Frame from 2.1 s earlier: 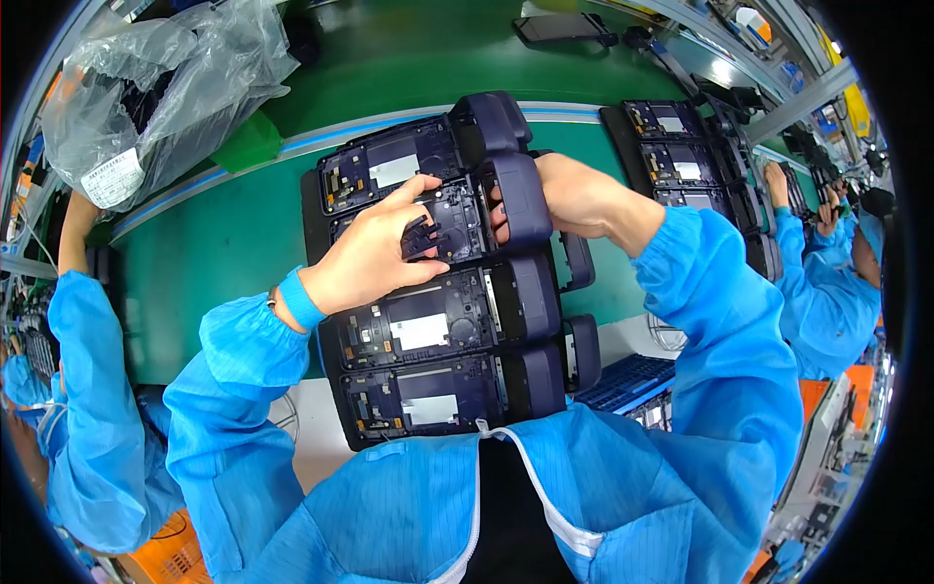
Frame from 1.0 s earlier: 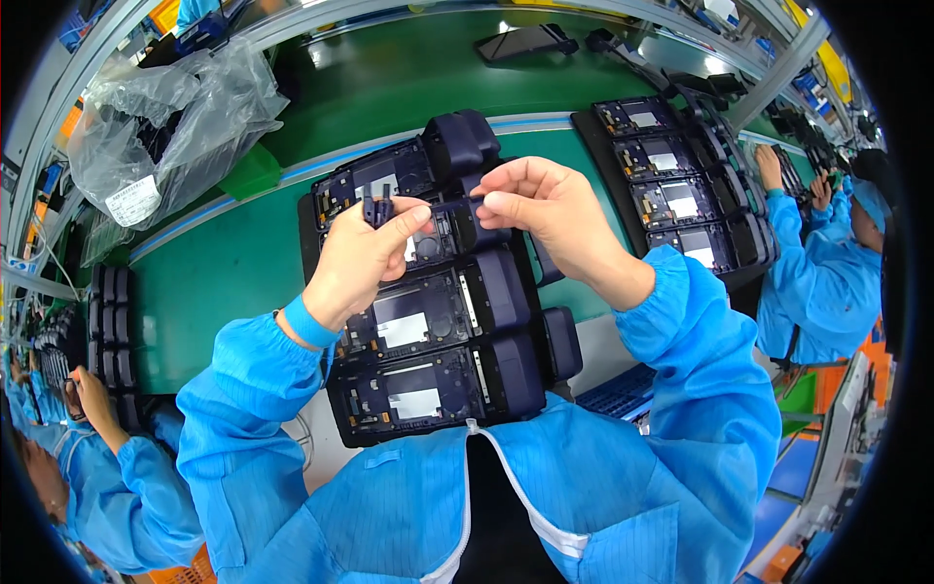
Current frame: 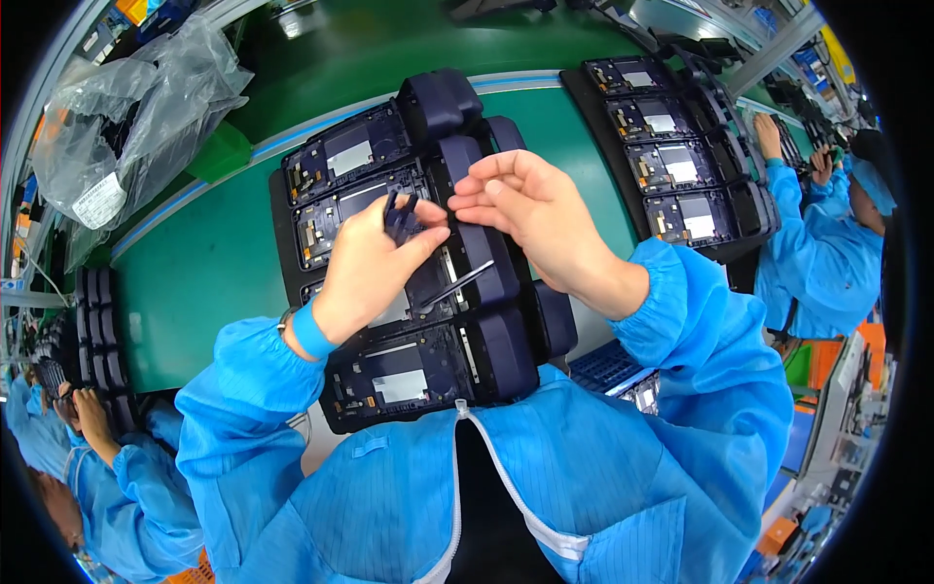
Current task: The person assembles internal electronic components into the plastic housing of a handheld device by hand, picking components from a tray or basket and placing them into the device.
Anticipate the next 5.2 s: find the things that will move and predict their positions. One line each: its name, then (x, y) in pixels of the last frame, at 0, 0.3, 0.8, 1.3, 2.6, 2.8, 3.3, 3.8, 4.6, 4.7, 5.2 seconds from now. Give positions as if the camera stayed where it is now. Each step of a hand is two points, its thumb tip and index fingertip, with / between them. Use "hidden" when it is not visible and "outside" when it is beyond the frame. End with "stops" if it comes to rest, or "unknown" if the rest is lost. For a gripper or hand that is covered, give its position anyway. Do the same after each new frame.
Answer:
bunch of small dark plastic strips: (400, 218) (412, 280) (361, 285) (369, 286) (385, 302) (391, 302) (395, 303) (405, 283) (386, 272) (384, 283) (409, 381)
dark purple device housing: (423, 288) (423, 288) (423, 288) (423, 288) (416, 272) (416, 273) (419, 276) hidden hidden hidden (403, 280)
thin dark plastic strip: (458, 285) (434, 280) (398, 273) (407, 273) hidden hidden hidden hidden hidden hidden hidden
thin dark plastic strip: hidden hidden hidden hidden hidden hidden hidden hidden (464, 241) (478, 247) (540, 310)
left hand: (449, 241)/(435, 218) (439, 313)/(425, 271) (389, 308)/(365, 286) (395, 290)/(383, 272) (407, 328)/(384, 298) (411, 331)/(389, 303) (412, 327)/(391, 302) (460, 323)/(443, 302) (441, 282)/(439, 275) (446, 311)/(435, 295) (418, 412)/(398, 392)
right hand: (488, 182)/(475, 173) (513, 231)/(508, 220) (481, 241)/(473, 231) (432, 275)/(427, 254) (477, 252)/(470, 247) (464, 270)/(467, 262) (499, 246)/(489, 226) (426, 263)/(420, 258) (470, 247)/(465, 245) (494, 239)/(490, 242) (543, 302)/(541, 300)

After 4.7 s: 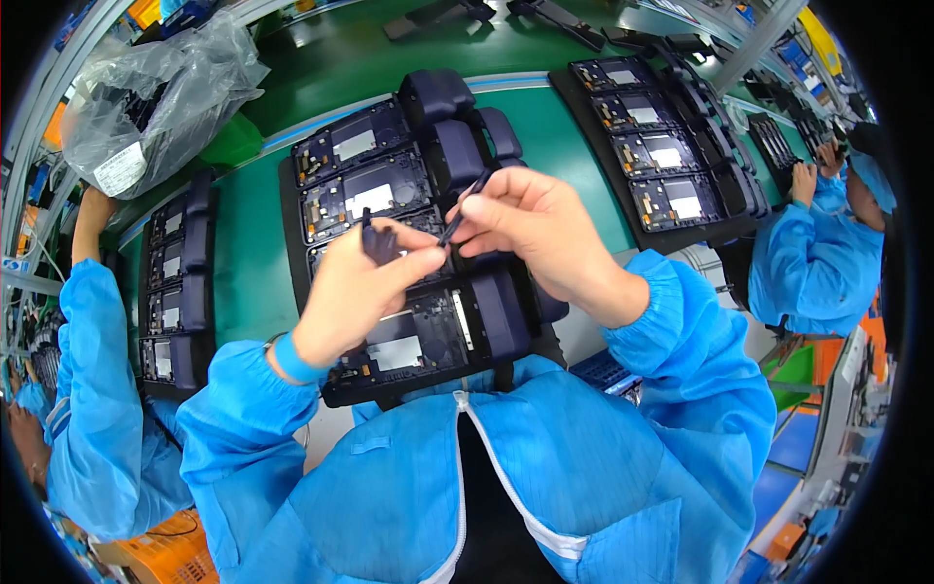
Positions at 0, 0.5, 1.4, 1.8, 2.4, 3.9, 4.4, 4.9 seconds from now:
bunch of small dark plastic strips: (378, 242) (401, 354) (391, 368) (390, 369) (386, 367) (311, 86) (495, 46) (502, 84)
black foam tray of housings: (394, 234) (394, 234) (394, 234) (394, 234) (394, 234) (523, 156) (609, 130) (592, 148)
dark purple device housing: (384, 188) (384, 188) (384, 188) (384, 188) (384, 188) (494, 70) (604, 78) (583, 101)
dark purple device housing: hidden (398, 255) (398, 255) (398, 255) (398, 255) (536, 151) (622, 129) (603, 147)
dark purple device housing: (416, 336) (416, 336) (425, 326) (425, 330) (418, 331) (573, 260) (639, 190) (617, 204)
thin dark plastic strip: (464, 209) (528, 278) (461, 309) (461, 314) hidden hidden hidden hidden
left hand: (435, 267)/(425, 257) (411, 388)/(391, 364) (415, 376)/(384, 363) (414, 378)/(386, 365) (408, 376)/(385, 362) (352, 80)/(333, 86) (529, 59)/(513, 54) (524, 98)/(516, 99)
right hand: (478, 200)/(475, 205) (530, 268)/(528, 269) (458, 308)/(459, 300) (457, 312)/(465, 299) (566, 294)/(553, 291) (695, 279)/(699, 228) (715, 215)/(720, 191) (724, 230)/(735, 213)

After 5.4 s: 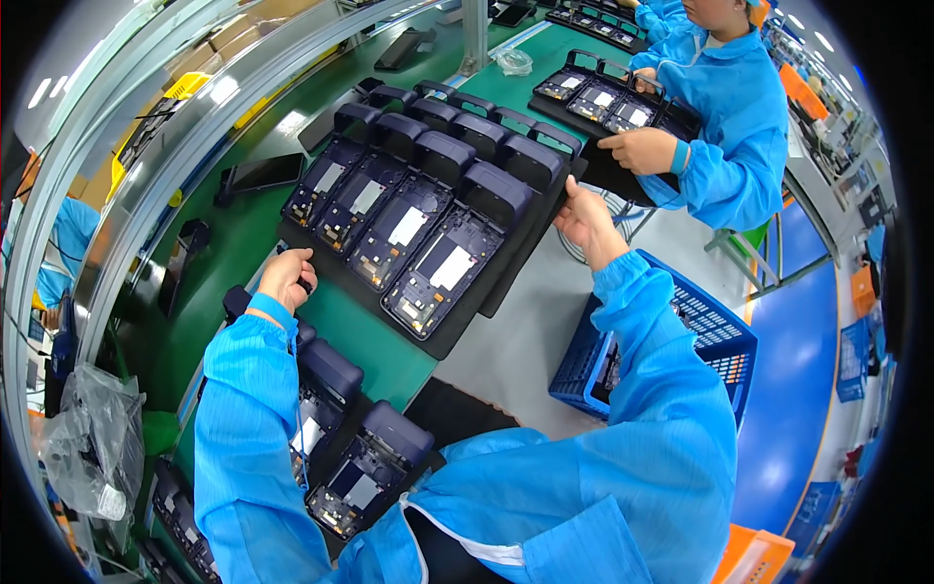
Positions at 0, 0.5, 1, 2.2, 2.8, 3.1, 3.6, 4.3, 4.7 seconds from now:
bunch of small dark plastic strips: (283, 250) (293, 242) (336, 188) (203, 398) (196, 357) (233, 349) (232, 350) (237, 356) (233, 358)
black foam tray of housings: (401, 223) (414, 217) (462, 170) (440, 163) stops
dark purple device housing: (365, 190) (377, 185) (429, 143) (421, 140) stops
dark purple device housing: (407, 219) (419, 214) (469, 169) (454, 166) stops
dark purple device housing: (451, 260) (464, 251) (511, 206) (489, 199) stops
dark purple device housing: hidden hidden (217, 362) (217, 362) (217, 362) (241, 341) (237, 333) stops
black foam tray of housings: (525, 197) (532, 194) (557, 142) hidden hidden hidden hidden hidden hidden
thin dark plastic strip: hidden hidden hidden (223, 360) (257, 313) (259, 271) hidden hidden hidden
left hand: (309, 247)/(304, 253) (322, 240)/(314, 244) (362, 195)/(360, 199) (215, 381)/(224, 373) (217, 356)/(202, 341) (254, 360)/(233, 352) (253, 354)/(231, 357) stops
right hand: (569, 179)/(553, 181) (573, 160)/(575, 161) (609, 148)/(609, 151) (209, 322)/(216, 325) (237, 299)/(245, 300) (249, 262)/(256, 264) (253, 285)/(255, 284) (247, 310)/(251, 303) (242, 305)/(248, 304)

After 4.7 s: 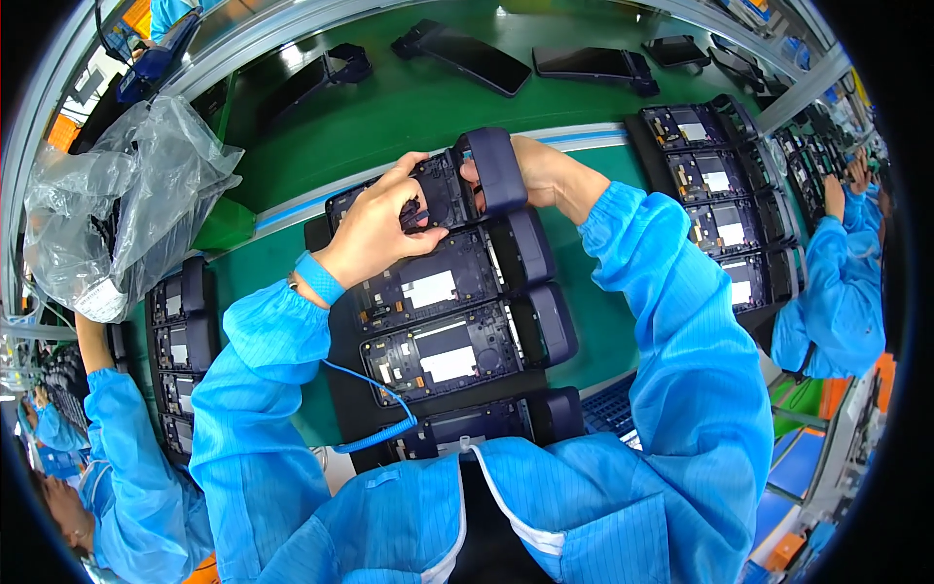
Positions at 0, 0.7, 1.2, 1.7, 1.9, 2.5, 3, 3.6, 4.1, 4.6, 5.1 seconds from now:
bunch of small dark plastic strips: (413, 216) (420, 205) (444, 235) (421, 238) (423, 241) (423, 271) (423, 289) (424, 293) (429, 280) (444, 309) (446, 293)
dark purple device housing: (436, 190) (440, 198) (415, 208) stops
thin dark plastic strip: hidden hidden hidden (493, 229) (500, 234) (565, 229) (535, 220) hidden hidden hidden hidden
left hand: (438, 235)/(410, 216) (441, 231)/(415, 213) (493, 271)/(473, 255) (476, 246)/(475, 240) (479, 251)/(472, 247) (456, 302)/(438, 277) (446, 319)/(424, 297) (450, 321)/(425, 301) (475, 314)/(466, 297) (489, 311)/(507, 318) (502, 306)/(496, 302)
right hand: (463, 165)/(463, 167) (532, 234)/(521, 231) (475, 236)/(467, 225) (516, 212)/(510, 207) (526, 218)/(517, 206) (570, 210)/(568, 215) (533, 230)/(520, 235) (491, 256)/(493, 244) (501, 251)/(489, 235) (494, 292)/(485, 282) (533, 272)/(528, 267)

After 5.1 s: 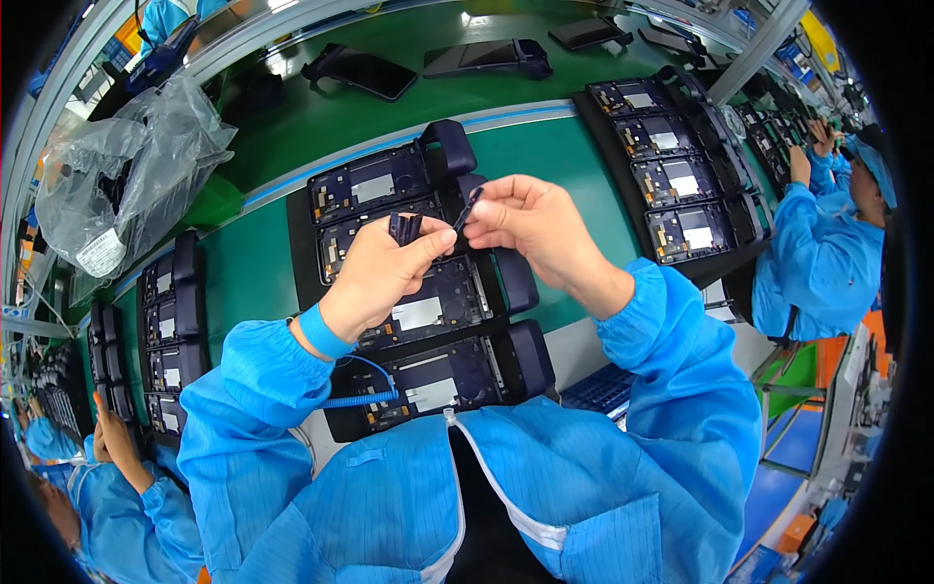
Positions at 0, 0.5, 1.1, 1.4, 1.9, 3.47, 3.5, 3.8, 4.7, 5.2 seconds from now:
bunch of small dark plastic strips: (404, 229) (413, 274) (423, 321) (421, 327) (420, 318) (430, 332) (441, 336) (399, 374) (410, 411) (408, 412)
thin dark plastic strip: (467, 209) (533, 249) hidden hidden hidden hidden hidden hidden hidden hidden
thin dark plastic strip: hidden hidden hidden hidden hidden (485, 334) (491, 340) (566, 304) hidden hidden
left hand: (453, 235)/(451, 238) (441, 343)/(422, 310) (434, 337)/(417, 321) (434, 340)/(412, 326) (435, 334)/(413, 319) (468, 333)/(469, 316) (473, 339)/(475, 322) (436, 397)/(419, 375) (431, 422)/(406, 414) (429, 419)/(403, 413)
right hand: (479, 205)/(476, 204) (537, 245)/(534, 251) (511, 259)/(500, 258) (484, 270)/(485, 269) (517, 256)/(504, 246) (514, 303)/(498, 318) (512, 322)/(496, 330) (568, 334)/(561, 330) (518, 361)/(505, 353) (496, 374)/(499, 359)

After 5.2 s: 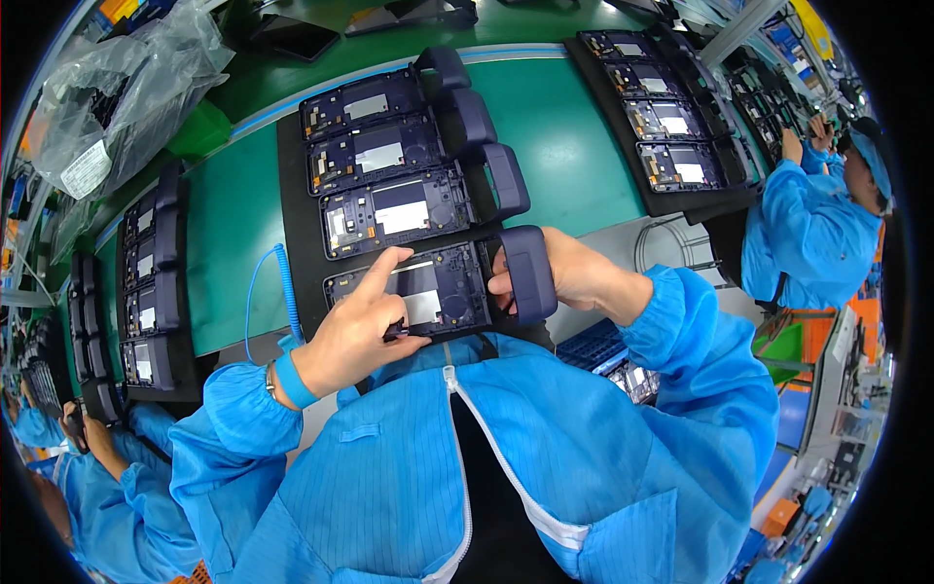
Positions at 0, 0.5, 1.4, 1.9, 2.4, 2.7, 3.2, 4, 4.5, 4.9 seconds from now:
bunch of small dark plastic strips: (395, 330) (395, 319) (344, 165) (426, 128) (528, 96) (303, 354) (226, 432) (250, 462) (346, 482) hidden
black foam tray of housings: (400, 190) (400, 190) (493, 159) (641, 110) (629, 106) stops
dark purple device housing: (376, 99) (376, 99) (428, 70) (598, 39) (590, 40) stops
dark purple device housing: (391, 147) (391, 147) (468, 103) (622, 75) (620, 74) stops
dark purple device housing: (414, 206) (414, 206) (506, 150) (653, 115) (650, 114) stops
dark purple device housing: (439, 291) (438, 288) (548, 225) (676, 173) (674, 166) stops
stack of two foam trays of housings: hidden hidden hidden hidden (147, 308) (147, 308) (161, 310) (189, 323) (246, 335) (314, 276)
left hand: (419, 341)/(391, 329) (415, 334)/(390, 319) (379, 163)/(348, 162) (569, 89)/(554, 79) (557, 87)/(574, 87) (312, 330)/(335, 313) (195, 413)/(194, 415) (219, 423)/(220, 429) (311, 439)/(313, 441) (408, 402)/(410, 396)
right hand: (493, 283)/(495, 271) (554, 313)/(540, 295) (623, 235)/(634, 192) (717, 193)/(726, 168) (737, 183)/(752, 155) (435, 184)/(407, 168) (209, 226)/(215, 220) (228, 246)/(223, 251) (296, 278)/(280, 263) (396, 204)/(382, 198)

